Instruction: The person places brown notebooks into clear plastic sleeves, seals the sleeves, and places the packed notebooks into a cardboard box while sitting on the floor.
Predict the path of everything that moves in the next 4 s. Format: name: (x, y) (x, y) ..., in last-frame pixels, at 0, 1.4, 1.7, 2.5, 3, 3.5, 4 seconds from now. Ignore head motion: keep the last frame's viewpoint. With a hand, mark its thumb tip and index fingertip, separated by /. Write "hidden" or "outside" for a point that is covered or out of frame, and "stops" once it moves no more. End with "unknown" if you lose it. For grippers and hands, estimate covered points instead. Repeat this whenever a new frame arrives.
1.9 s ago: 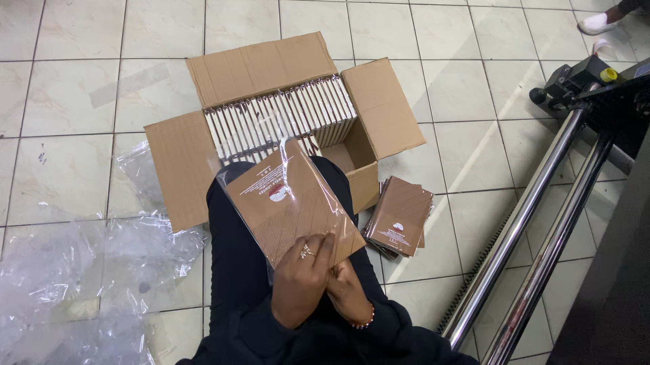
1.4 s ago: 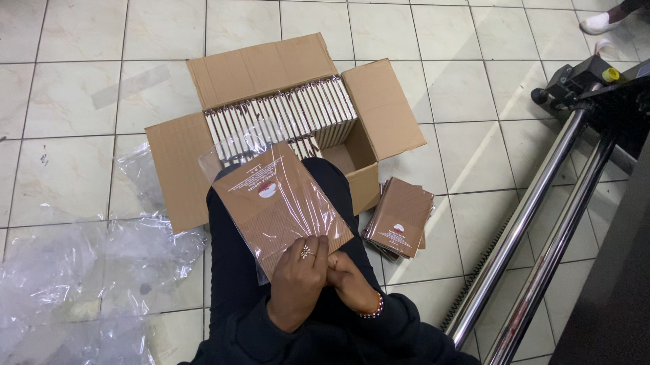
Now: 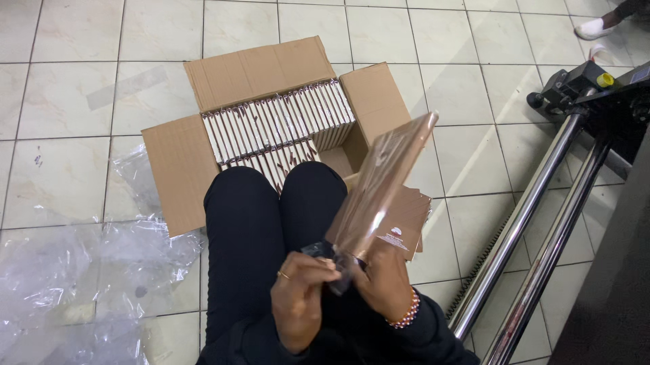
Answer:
brown notebook: (378, 191) (291, 198) (283, 193) (266, 205) (266, 195) (267, 194) (269, 200)
clear plastic sleeve: (376, 195) (292, 205) (284, 200) (266, 205) (266, 195) (267, 194) (269, 200)
left hand: (323, 271)/(336, 272) (276, 279)/(275, 277) (278, 276)/(272, 282) (249, 270)/(252, 270) (245, 250)/(244, 256) (246, 248)/(241, 252) (246, 256)/(237, 257)
right hand: (340, 253)/(338, 254) (323, 249)/(335, 216) (324, 236)/(329, 207) (319, 255)/(321, 251) (313, 230)/(323, 235) (314, 230)/(328, 234) (319, 234)/(332, 236)

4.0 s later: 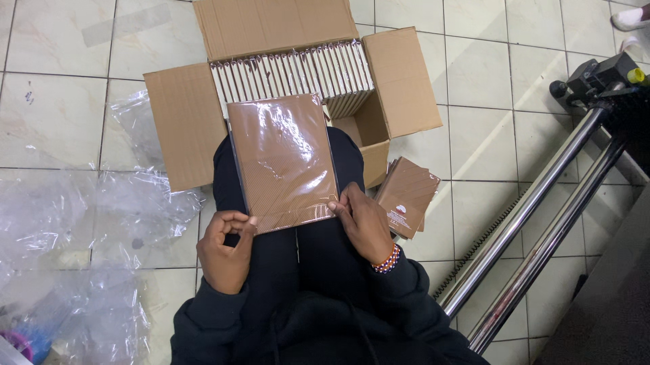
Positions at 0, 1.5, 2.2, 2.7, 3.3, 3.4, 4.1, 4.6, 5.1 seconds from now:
brown notebook: (282, 163) (257, 183) (363, 157) (464, 175) (414, 196) (415, 194) (409, 191) stops
clear plastic sleeve: (282, 163) (257, 183) (363, 157) (464, 175) (414, 196) (415, 194) (409, 191) stops
brown notebook: hidden hidden hidden (361, 118) (361, 118) (361, 118) (338, 115) (354, 107) (316, 159)
left hand: (255, 219)/(245, 220) (174, 173)/(171, 171) (314, 218)/(315, 209) (321, 211)/(324, 208) (321, 209)/(325, 208) (322, 209)/(327, 208) (320, 209)/(326, 209) (320, 208)/(327, 207) (291, 202)/(288, 186)
right hand: (331, 204)/(344, 208) (329, 231)/(338, 186) (400, 204)/(396, 185) (467, 217)/(475, 211) (374, 209)/(397, 188) (376, 199)/(399, 184) (331, 127)/(342, 115) (352, 121)/(361, 114) (290, 250)/(286, 225)

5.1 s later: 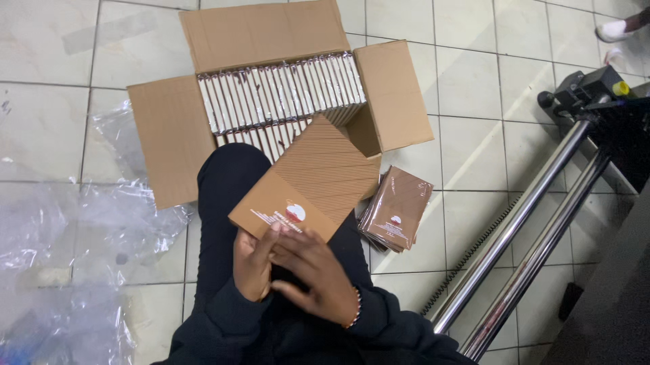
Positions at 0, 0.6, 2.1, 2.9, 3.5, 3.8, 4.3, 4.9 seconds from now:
brown notebook: (305, 188) (297, 258) (295, 271) (302, 269) (302, 269) (302, 269) (302, 269) (305, 264)
clear plastic sleeve: hidden hidden (158, 213) (286, 228) (310, 213) (302, 215) (313, 215) (217, 212)
left hand: (279, 225)/(276, 206) (225, 257)/(216, 236) (197, 319)/(190, 322) (272, 277)/(272, 269) (297, 279)/(305, 262) (313, 295)/(319, 275) (279, 275)/(288, 264) (150, 252)/(167, 250)
right hand: (278, 278)/(274, 251) (349, 221)/(350, 211) (341, 256)/(350, 225) (322, 239)/(315, 232) (307, 275)/(309, 232) (327, 278)/(308, 241) (338, 244)/(318, 232) (348, 233)/(369, 204)

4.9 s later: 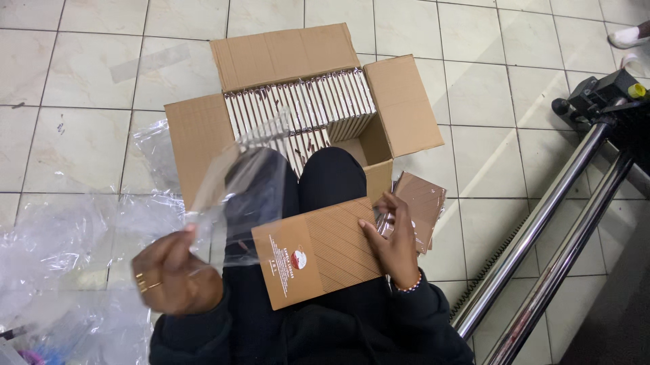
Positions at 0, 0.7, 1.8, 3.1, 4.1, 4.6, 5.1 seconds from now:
brown notebook: (320, 252) (343, 260) (332, 219) (328, 215) (315, 211) stops
clear plastic sleeve: (242, 193) (276, 165) (265, 155) (276, 150) (275, 141) (280, 139) (277, 135)
left hand: (186, 225)/(199, 222) (282, 209)/(278, 206) (258, 217)/(263, 218) (279, 225)/(279, 218) (276, 205)/(275, 203) (282, 212)/(291, 205) (265, 202)/(271, 197)
right hand: (359, 224)/(379, 197) (385, 247)/(378, 229) (378, 235)/(373, 223) (367, 237)/(379, 217) (342, 252)/(354, 217) stops

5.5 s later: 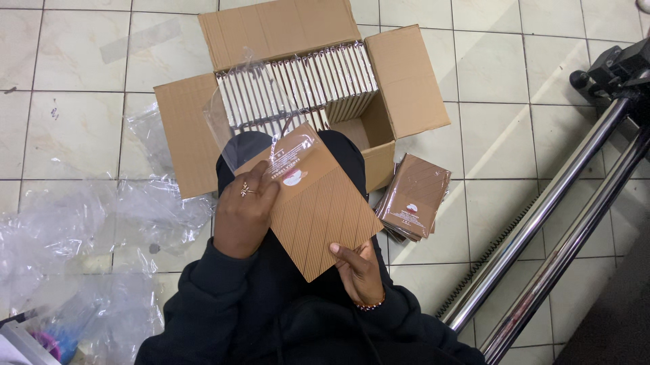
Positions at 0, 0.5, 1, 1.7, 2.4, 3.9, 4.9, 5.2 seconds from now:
brown notebook: (308, 202) (306, 203) (307, 193) (304, 185) (312, 184) (306, 187) (293, 178) (294, 175)
clear plastic sleeve: (264, 124) (260, 115) (285, 136) (293, 153) (305, 164) (302, 172) (290, 166) (291, 163)
left hand: (265, 186)/(270, 190) (293, 179)/(296, 175) (319, 205)/(326, 199) (329, 222)/(336, 207) (355, 236)/(355, 221) (300, 252)/(296, 234) (299, 244)/(307, 241) (304, 239)/(309, 231)
right hand: (334, 247)/(351, 209) (330, 251)/(348, 212) (329, 242)/(335, 208) (326, 242)/(333, 212) (329, 243)/(337, 217) (312, 246)/(301, 240) (293, 239)/(291, 229) (310, 229)/(310, 212)

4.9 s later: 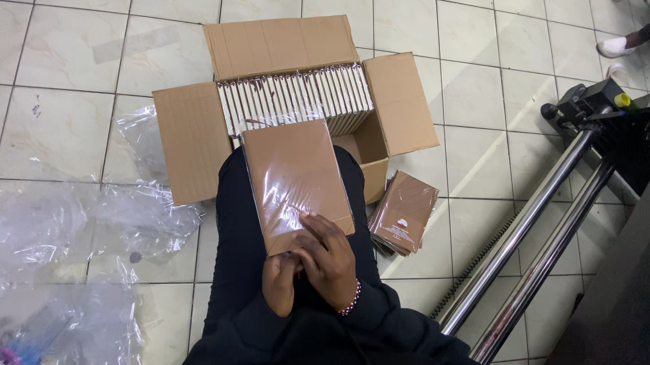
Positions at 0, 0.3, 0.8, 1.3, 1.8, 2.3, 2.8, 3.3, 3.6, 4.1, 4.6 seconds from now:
brown notebook: (298, 187) (297, 184) (293, 184) (300, 182) (327, 190) (325, 189) (337, 177) (361, 185) (310, 198) (319, 190) (308, 188)
clear plastic sleeve: (295, 174) (294, 172) (291, 173) (300, 176) (327, 186) (325, 190) (336, 179) (361, 181) (310, 195) (319, 187) (308, 187)
left hand: (298, 252)/(305, 250) (302, 247)/(307, 240) (296, 246)/(308, 247) (280, 246)/(287, 240) (354, 246)/(352, 247) (370, 247)/(374, 236) (372, 252)/(378, 236) (366, 273)/(373, 264) (253, 258)/(256, 247) (284, 255)/(272, 229) (278, 259)/(261, 226)
right hand: (298, 246)/(297, 236) (312, 237)/(314, 221) (317, 236)/(335, 200) (292, 269)/(293, 245) (356, 246)/(365, 219) (357, 245)/(357, 225) (357, 246)/(356, 236) (357, 258)/(366, 231) (285, 265)/(260, 255) (295, 252)/(279, 240) (287, 245)/(287, 226)

